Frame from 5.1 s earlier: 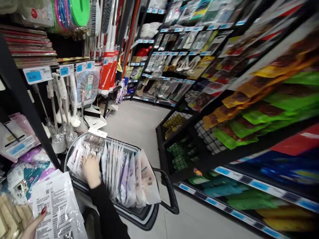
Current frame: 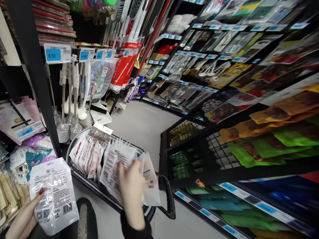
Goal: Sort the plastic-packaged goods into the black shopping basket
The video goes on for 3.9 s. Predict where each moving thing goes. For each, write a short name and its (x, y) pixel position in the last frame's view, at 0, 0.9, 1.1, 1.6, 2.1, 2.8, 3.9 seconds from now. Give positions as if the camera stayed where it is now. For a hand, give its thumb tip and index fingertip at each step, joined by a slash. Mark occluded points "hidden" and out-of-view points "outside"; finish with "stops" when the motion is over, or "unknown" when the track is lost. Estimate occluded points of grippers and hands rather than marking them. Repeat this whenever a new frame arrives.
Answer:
stack of white plastic packets: (54, 196) (61, 197) (62, 197) (116, 180) (98, 156) (99, 155) hidden
white printed plastic packet: (118, 167) (96, 151) (95, 153) hidden hidden hidden hidden
left hand: (47, 192)/(41, 182) (51, 189)/(47, 181) (51, 191)/(50, 181) (70, 181)/(72, 173) (96, 165)/(96, 157) (98, 151)/(95, 152) (67, 189)/(67, 179)
right hand: (123, 164)/(127, 162) (99, 153)/(97, 150) (96, 155)/(98, 152) (116, 184)/(119, 184) (102, 163)/(103, 163) (100, 171)/(99, 162) (64, 200)/(74, 172)

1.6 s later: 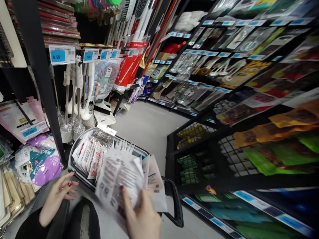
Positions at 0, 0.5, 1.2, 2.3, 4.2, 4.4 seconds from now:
stack of white plastic packets: (120, 183) (101, 157) (102, 156) hidden hidden hidden
white printed plastic packet: hidden hidden hidden (71, 167) (88, 154) (87, 153)
left hand: (72, 181)/(74, 174) (99, 166)/(99, 158) (101, 152)/(98, 154) (70, 190)/(69, 179) (90, 149)/(87, 146) (91, 150)/(88, 145)
right hand: (119, 186)/(123, 187) (105, 164)/(105, 165) (103, 173)/(102, 163) (66, 201)/(76, 172) (93, 156)/(95, 153) (96, 161)/(102, 157)

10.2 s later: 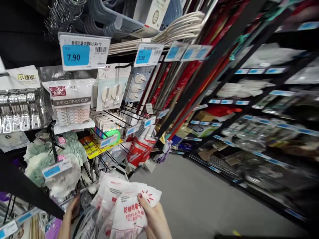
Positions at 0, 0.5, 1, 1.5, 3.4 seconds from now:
bunch of red-and-white mothball packets: (125, 209) outside outside hidden outside
left hand: (76, 218)/(81, 201) outside outside unknown
right hand: (134, 194)/(133, 189) outside outside outside unknown

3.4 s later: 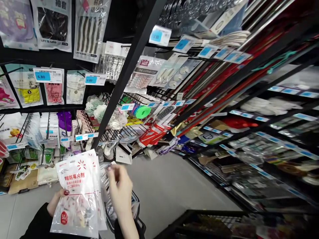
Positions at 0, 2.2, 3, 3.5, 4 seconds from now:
bunch of red-and-white mothball packets: (79, 195) (81, 199) (77, 191) (78, 189) (74, 184)
right hand: (102, 169)/(103, 168) (104, 174)/(100, 174) (88, 184)/(87, 181) (79, 202)/(83, 190) (73, 203)/(78, 189)

